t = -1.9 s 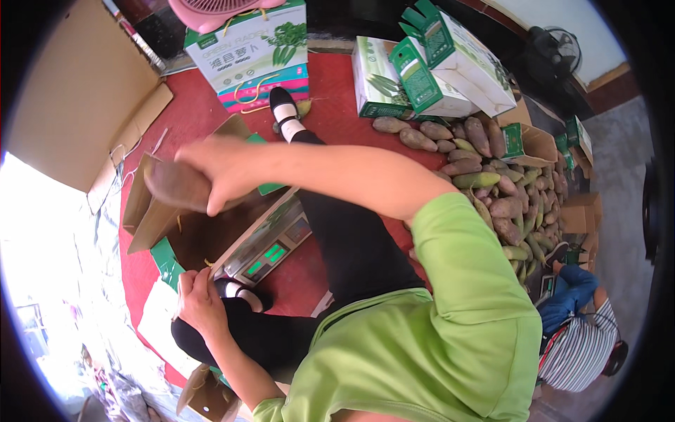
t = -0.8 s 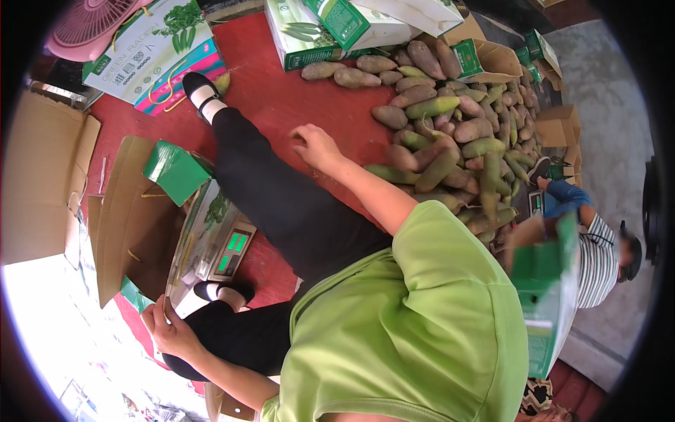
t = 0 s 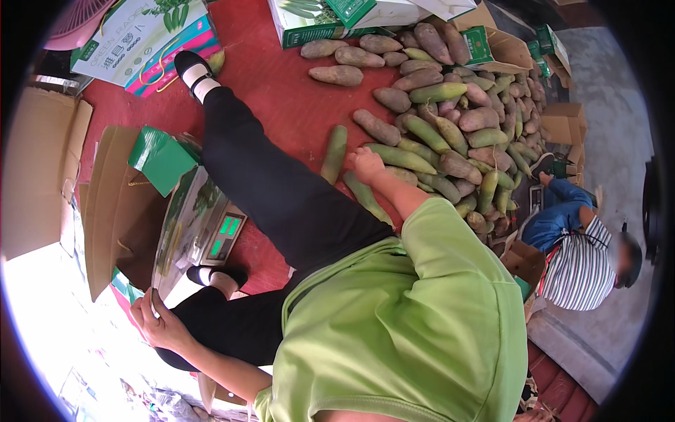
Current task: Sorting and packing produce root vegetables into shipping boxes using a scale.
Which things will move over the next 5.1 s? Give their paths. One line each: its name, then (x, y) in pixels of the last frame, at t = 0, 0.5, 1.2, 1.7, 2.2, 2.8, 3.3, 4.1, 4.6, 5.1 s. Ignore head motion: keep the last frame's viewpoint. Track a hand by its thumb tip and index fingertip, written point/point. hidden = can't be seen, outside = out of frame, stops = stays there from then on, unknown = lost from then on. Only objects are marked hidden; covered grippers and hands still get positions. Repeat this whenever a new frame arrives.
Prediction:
open green and white radish carton: (148, 216) (146, 210) (144, 213) (140, 231) (138, 236) (146, 219) (149, 218) (136, 229) (135, 243) (137, 247)
green radish: (334, 154) (330, 144) (343, 137) (323, 68) (130, 186) (167, 215) stops
thick green radish: (366, 197) (366, 197) (366, 197) (366, 197) (366, 197) (366, 197) (359, 185) (340, 134) (44, 224) (124, 260)
right hand: (356, 169)/(352, 160) (323, 169)/(311, 162) (331, 163)/(317, 150) (317, 78)/(329, 43) (121, 225)/(97, 189) (298, 98)/(299, 89) (351, 188)/(362, 171) (341, 148)/(344, 123) (124, 116)/(120, 17) (134, 255)/(103, 250)

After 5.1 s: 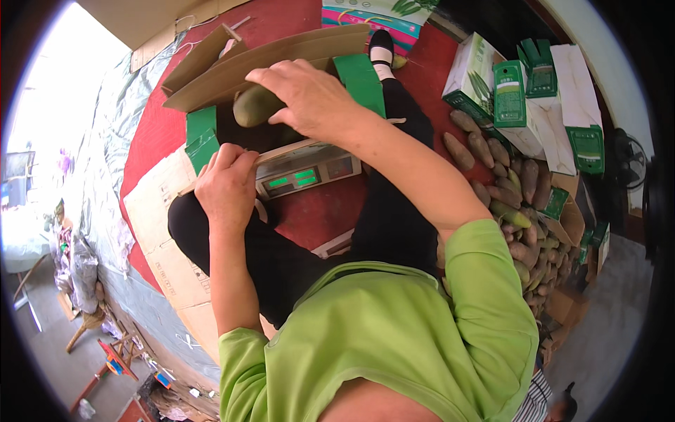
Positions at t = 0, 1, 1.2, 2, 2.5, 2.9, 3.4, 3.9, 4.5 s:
open green and white radish carton: (276, 111) (295, 102) (297, 103) (291, 102) (279, 107) (282, 107) (286, 101) (292, 97) (299, 102)
thick green radish: (258, 105) hidden hidden hidden (252, 142) (252, 142) (252, 142) hidden hidden
long green radish: hidden hidden hidden (397, 172) (413, 154) (428, 136) (452, 107) (297, 104) (297, 104)
green and white radish carton with yellow handles: hidden (535, 321) (535, 321) (535, 321) (535, 321) (535, 321) (535, 321) (535, 321) (526, 231)
left hand: (254, 162)/(255, 156) (239, 157)/(238, 152) (238, 154)/(235, 149) (235, 157)/(232, 153) (225, 171)/(225, 163) (241, 172)/(242, 161) (250, 163)/(251, 156) (249, 157)/(247, 154) (248, 155)/(245, 151)
right hand: (272, 112)/(257, 76) (408, 208)/(411, 203) (399, 224)/(400, 220) (412, 211)/(421, 205) (384, 193)/(392, 191) (404, 192)/(406, 187) (464, 140)/(472, 127) (362, 98)/(375, 59) (436, 187)/(442, 172)

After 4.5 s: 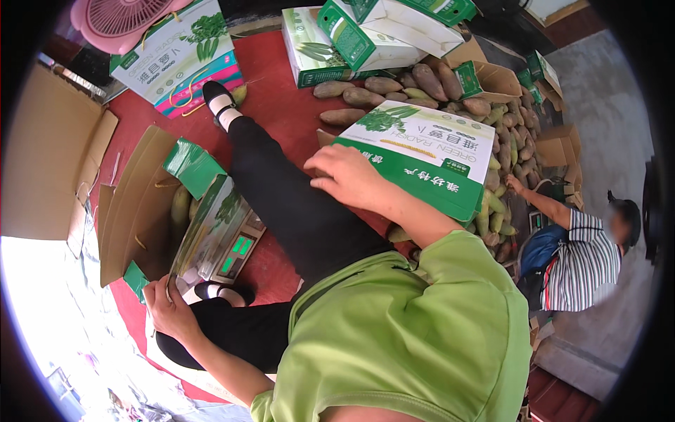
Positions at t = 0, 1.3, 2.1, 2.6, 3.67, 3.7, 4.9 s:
green and white radish carton with yellow handles: (413, 156) (377, 93) (301, 14) (276, 24) (283, 27) (286, 23) (256, 55)
right hand: (316, 184)/(310, 168) (459, 86)/(457, 78) (353, 16)/(353, 13) (316, 22)/(327, 12) (300, 46)/(308, 40) (301, 43)/(309, 38) (311, 171)/(305, 161)

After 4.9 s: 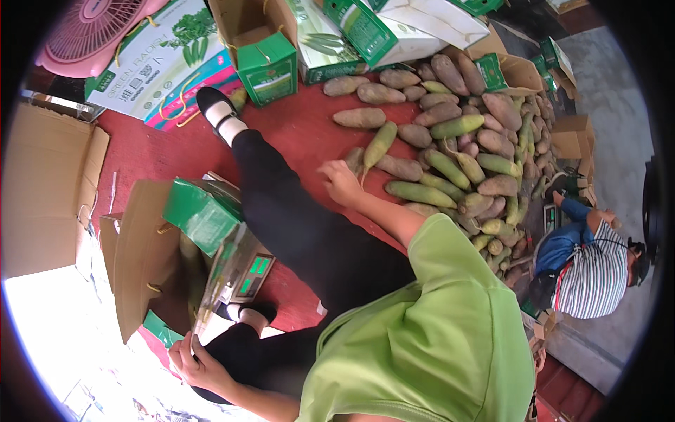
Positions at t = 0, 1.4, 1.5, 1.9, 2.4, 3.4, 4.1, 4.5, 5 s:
open green and white radish carton: (181, 264) (171, 276) (170, 281) (171, 282) (182, 271) (178, 267) (170, 279) (170, 279) (179, 262)
green radish with a thin root: (380, 145) (391, 137) (377, 126) (203, 168) (216, 267) stops
oval brown radish: (353, 160) (353, 160) (353, 160) (353, 160) (353, 160) (359, 169) (362, 132) (224, 123) (197, 252)
left hand: (193, 338)/(189, 336) (205, 340)/(197, 334) (205, 340)/(198, 335) (204, 338)/(199, 333) (199, 335)/(195, 332) (202, 339)/(195, 335) (205, 336)/(198, 334) (206, 334)/(200, 332) (200, 332)/(195, 330)
right hand: (326, 182)/(319, 172) (404, 148)/(398, 151) (399, 139)/(392, 139) (240, 175)/(221, 164) (297, 134)/(291, 122) (349, 176)/(344, 172) (352, 149)/(358, 125) (196, 208)/(185, 113) (314, 155)/(312, 138)

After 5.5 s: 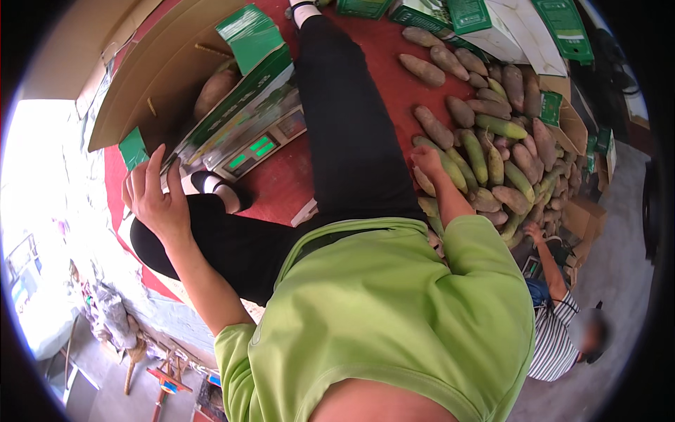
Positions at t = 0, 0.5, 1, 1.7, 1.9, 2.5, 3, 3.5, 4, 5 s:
open green and white radish carton: (195, 95) (191, 102) (185, 99) (173, 98) (172, 105) (101, 178) (146, 289) (199, 300) (191, 328) (191, 328)
left hand: (174, 162)/(163, 147) (172, 166)/(155, 150) (171, 169)/(153, 152) (171, 170)/(168, 168) (166, 170)/(164, 170) (124, 243)/(122, 245) (171, 333)/(172, 336) (199, 338)/(195, 334) (155, 224)/(152, 214) (217, 157)/(220, 146)
right hand: (412, 154)/(412, 151) (387, 164)/(387, 162) (385, 159)/(388, 156) outside outside (79, 91)/(82, 86) (126, 241)/(126, 235) (157, 283)/(152, 269) (193, 33)/(199, 34) (528, 41)/(535, 42)

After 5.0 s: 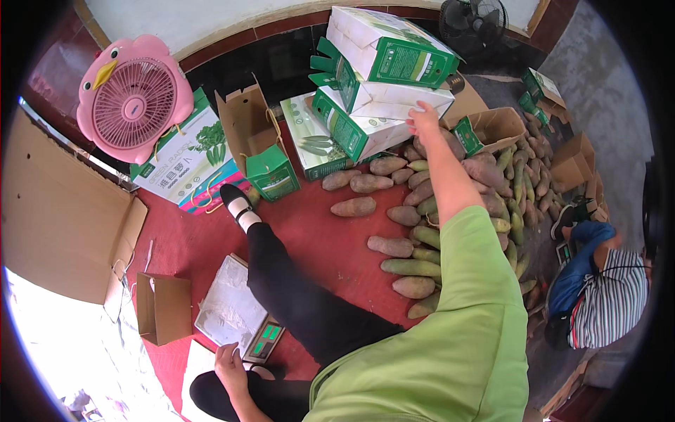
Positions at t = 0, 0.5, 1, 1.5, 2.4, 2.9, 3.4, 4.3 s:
white and green radish carton: (388, 47) (389, 47) (386, 45) (389, 57) (291, 82) (153, 246) (211, 304) (204, 302)
left hand: (236, 353)/(235, 346) (231, 363)/(230, 357) (234, 363)/(233, 360) (240, 363)/(240, 359) (243, 368)/(241, 361) (227, 374)/(221, 366) (236, 369)/(226, 361) (211, 377)/(190, 372)
right hand: (409, 111)/(415, 102) (424, 80)/(436, 72) (417, 80)/(429, 75) (416, 84)/(424, 79) (366, 71)/(364, 44) (207, 245)/(185, 226) (255, 243)/(243, 239) (232, 240)/(228, 223)

